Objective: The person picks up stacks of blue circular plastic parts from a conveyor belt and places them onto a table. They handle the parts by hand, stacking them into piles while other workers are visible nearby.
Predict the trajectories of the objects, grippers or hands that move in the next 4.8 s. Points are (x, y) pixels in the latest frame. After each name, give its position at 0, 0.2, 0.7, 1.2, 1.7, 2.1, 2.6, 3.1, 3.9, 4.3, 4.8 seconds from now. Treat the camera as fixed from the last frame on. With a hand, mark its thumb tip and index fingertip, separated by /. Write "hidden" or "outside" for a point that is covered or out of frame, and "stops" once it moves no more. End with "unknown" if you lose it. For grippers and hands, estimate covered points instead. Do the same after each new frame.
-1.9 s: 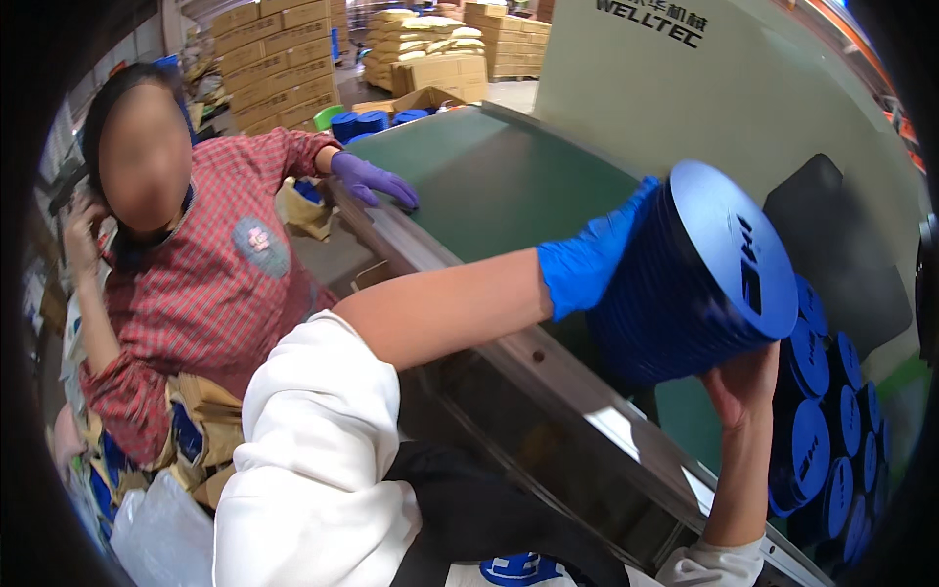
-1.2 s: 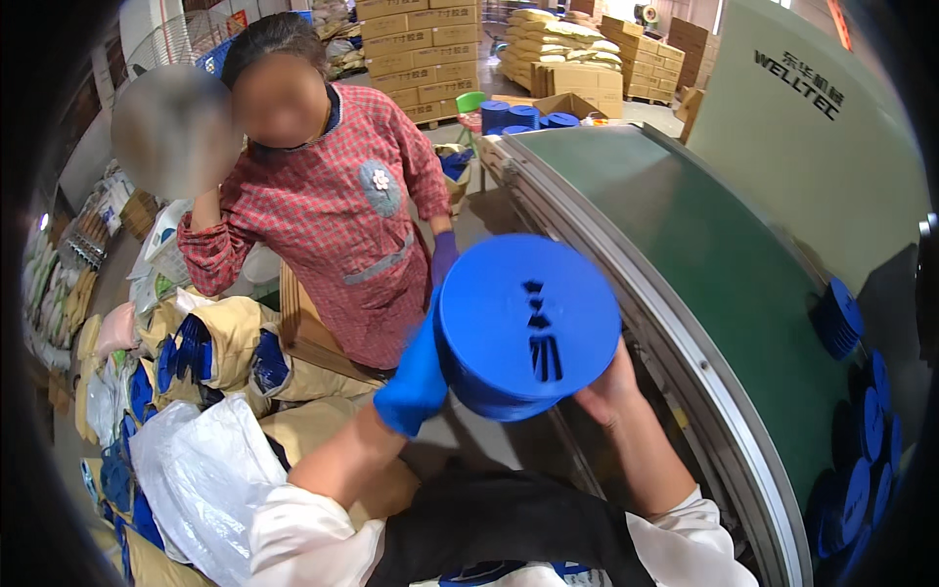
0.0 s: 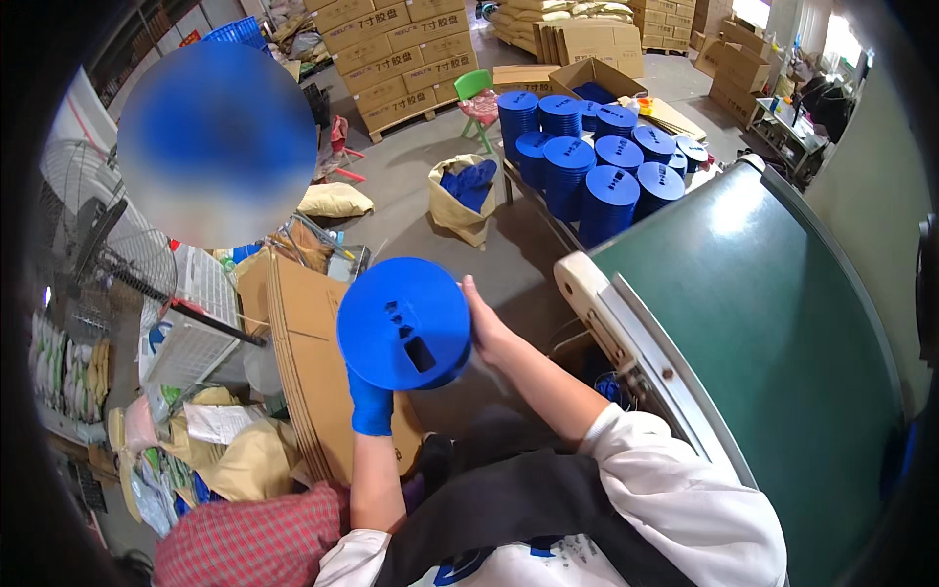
stack of blue plastic reels: (406, 324) (380, 281) (461, 203) (550, 89) (551, 84) (523, 141) (539, 149) (531, 140) hidden hidden hidden
left hand: (377, 342)/(370, 323) (343, 287)/(347, 273) (413, 182)/(432, 185) (513, 66)/(527, 73) (523, 64)/(534, 71) (505, 118)/(512, 127) (529, 117)/(538, 125) (509, 123)/(512, 133) (539, 271)/(542, 278) (540, 333)/(544, 336) (558, 432)/(561, 434)
right hand: (467, 273)/(439, 282) (426, 225)/(401, 246) (504, 164)/(486, 175) (586, 67)/(573, 84) (575, 63)/(571, 77) (549, 114)/(538, 124) (564, 122)/(552, 133) (596, 85)/(594, 90) (426, 303)/(435, 310) (436, 389)/(443, 399) (381, 474)/(376, 467)

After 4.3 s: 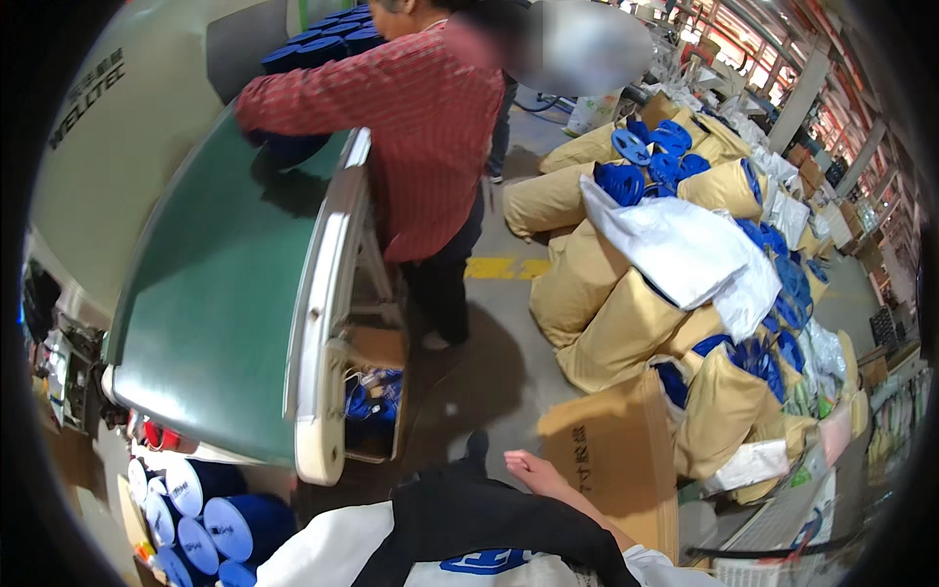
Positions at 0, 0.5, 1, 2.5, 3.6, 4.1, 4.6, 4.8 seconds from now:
stack of blue plastic reels: hidden hidden (355, 53) (350, 62) (289, 61) (288, 64) (297, 52) (314, 33)
stack of blue plastic reels: hidden hidden (325, 50) (325, 50) (325, 50) (331, 55) (342, 41) (363, 25)
left hand: (385, 482)/(383, 479) (420, 391)/(419, 390) (427, 288)/(423, 295) (348, 53)/(338, 61) (271, 63)/(267, 71) (282, 59)/(281, 60) (294, 46)/(291, 47) (318, 21)/(310, 23)
right hand: (508, 463)/(506, 454) (595, 415)/(596, 423) (548, 200)/(545, 201) (356, 35)/(344, 51) (310, 30)/(296, 44) (312, 39)/(300, 59) (321, 26)/(305, 49) (329, 17)/(309, 37)

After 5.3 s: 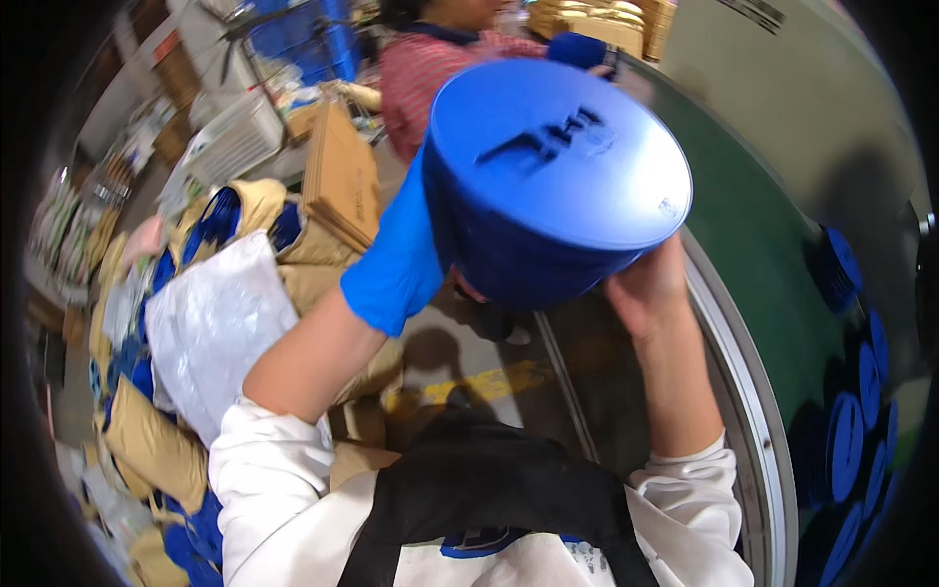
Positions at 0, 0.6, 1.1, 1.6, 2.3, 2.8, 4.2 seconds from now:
stack of blue plastic reels: (555, 169) (301, 254) (335, 175) (388, 113) (425, 65) (460, 44) (494, 69)
left hand: (433, 139)/(467, 137) (255, 280)/(264, 265) (304, 181)/(310, 177) (366, 108)/(378, 111) (407, 59)/(418, 65) unknown
right hand: (680, 185)/(610, 174) (346, 204)/(324, 230) (382, 152)/(364, 164) (425, 106)/(425, 112) (453, 59)/(448, 70) (486, 42)/(484, 48) (525, 63)/(519, 75)

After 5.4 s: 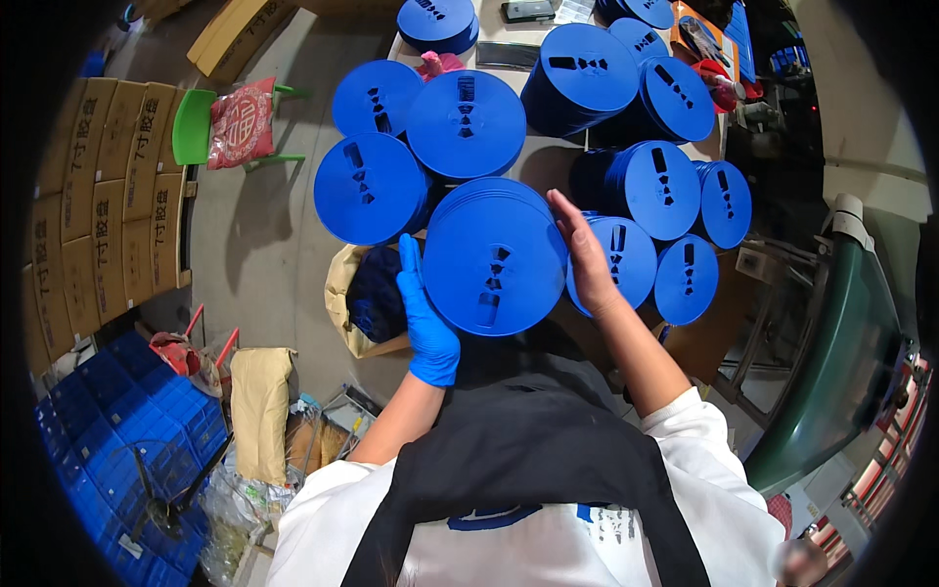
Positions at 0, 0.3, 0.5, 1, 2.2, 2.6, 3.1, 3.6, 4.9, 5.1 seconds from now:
stack of blue plastic reels: (493, 261) (489, 245) (489, 242) (493, 240) (638, 481) (629, 464) (615, 452) (624, 456) stops
left hand: (399, 273)/(412, 239) (408, 248)/(424, 222) (410, 245)/(420, 218) (480, 278)/(421, 209) (664, 414)/(665, 424) (646, 401)/(650, 411) (638, 390)/(630, 378) (644, 384)/(637, 378) stops
right hand: (579, 228)/(553, 191) (574, 208)/(544, 185) (576, 215)/(548, 188) (573, 231)/(567, 194) (659, 527)/(684, 506) (652, 509)/(671, 487) (635, 485)/(652, 475) (653, 499)/(669, 479) (627, 503)/(650, 491) (634, 514)/(657, 495)

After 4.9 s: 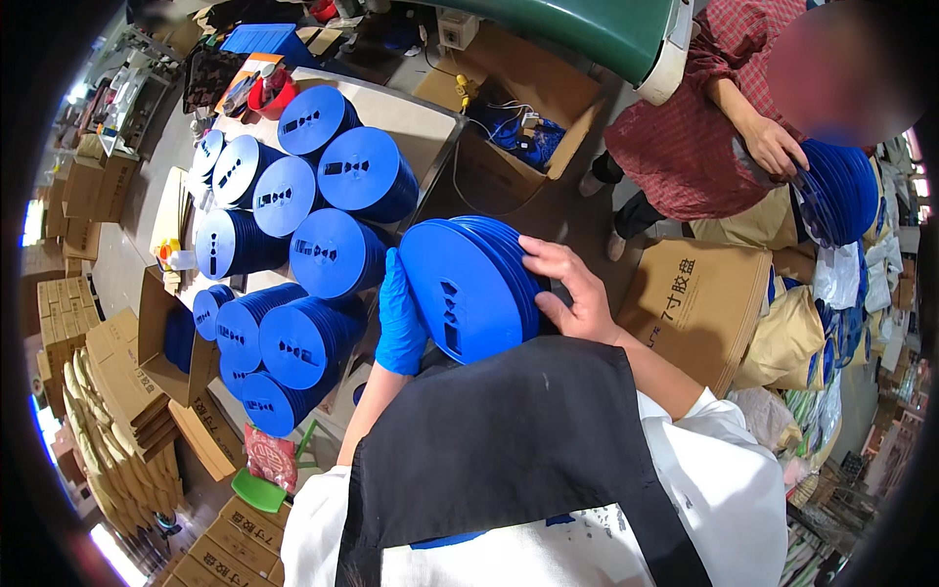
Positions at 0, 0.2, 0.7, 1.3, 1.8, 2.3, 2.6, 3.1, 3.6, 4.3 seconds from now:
stack of blue plastic reels: (468, 289) (471, 289) (472, 291) (477, 293) (491, 294) (515, 295) (507, 292) (496, 283) (407, 325) (328, 442)
left hand: (390, 254)/(419, 245) (391, 254)/(420, 244) (393, 256)/(425, 247) (398, 254)/(431, 247) (419, 238)/(452, 230) (450, 238)/(472, 237) (449, 231)/(474, 224) (429, 238)/(454, 224) (358, 373)/(358, 342) (325, 487)/(321, 459)
right hand: (531, 301)/(525, 262) (533, 302)/(525, 256) (531, 324)/(520, 261) (536, 334)/(531, 286) (522, 329)/(457, 227) (584, 229)/(528, 215) (542, 327)/(508, 209) (596, 267)/(542, 211) (426, 277)/(402, 247) (305, 404)/(286, 388)

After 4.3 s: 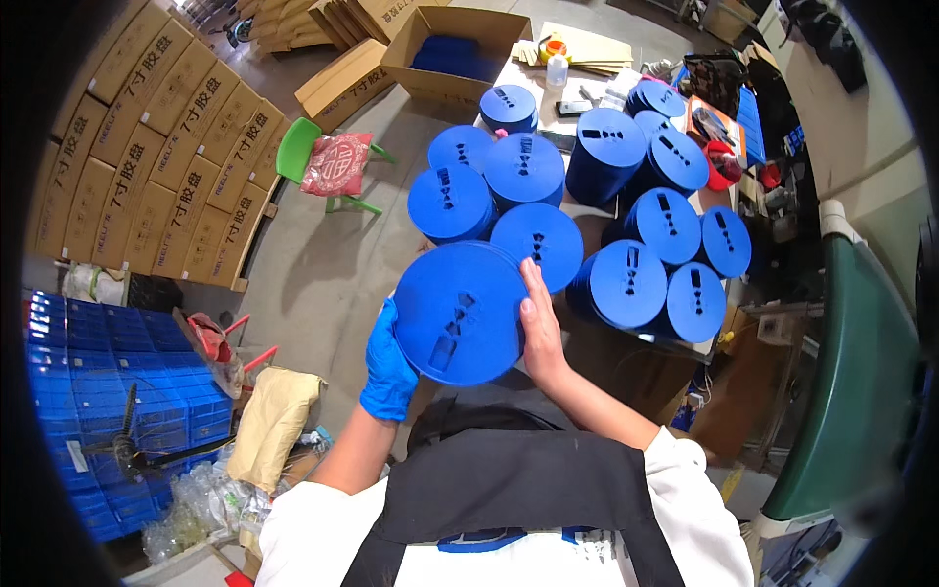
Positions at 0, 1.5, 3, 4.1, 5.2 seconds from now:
stack of blue plastic reels: (461, 313) (468, 154) hidden hidden hidden
left hand: (389, 299)/(416, 286) (426, 148)/(443, 151) (642, 441)/(655, 457) (753, 556)/(753, 558) unknown
right hand: (525, 302)/(523, 264) (509, 98)/(507, 100) (555, 489)/(558, 487) (735, 541)/(736, 535) unknown

